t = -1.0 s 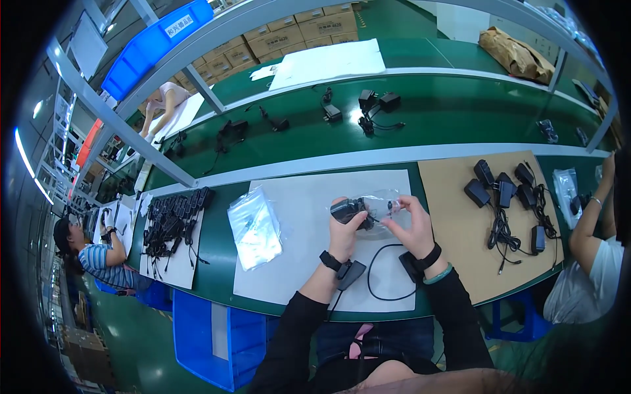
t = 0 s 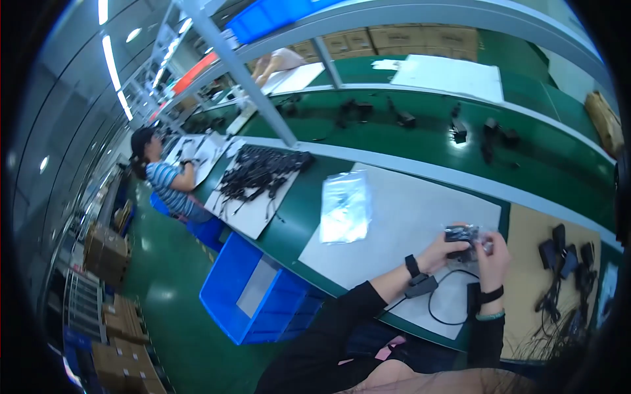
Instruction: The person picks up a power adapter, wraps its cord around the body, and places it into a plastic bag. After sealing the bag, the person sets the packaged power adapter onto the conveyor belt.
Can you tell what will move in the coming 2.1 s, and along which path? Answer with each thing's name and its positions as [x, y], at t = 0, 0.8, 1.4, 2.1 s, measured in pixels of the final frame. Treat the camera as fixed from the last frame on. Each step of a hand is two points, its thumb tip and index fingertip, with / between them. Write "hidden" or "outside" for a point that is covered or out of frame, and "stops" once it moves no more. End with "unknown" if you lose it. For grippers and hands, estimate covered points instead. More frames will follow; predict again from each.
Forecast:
black power adapter with wrapped cord: [458, 237] [447, 232] [440, 220] [455, 241]
clear plastic bag: [478, 240] [479, 235] [474, 216] [457, 239]
left hand: [463, 243]/[465, 225] [454, 238]/[457, 221] [449, 222]/[447, 208] [458, 255]/[461, 220]
right hand: [480, 245]/[481, 239] [507, 237]/[509, 234] [521, 240]/[520, 238] [455, 256]/[464, 239]

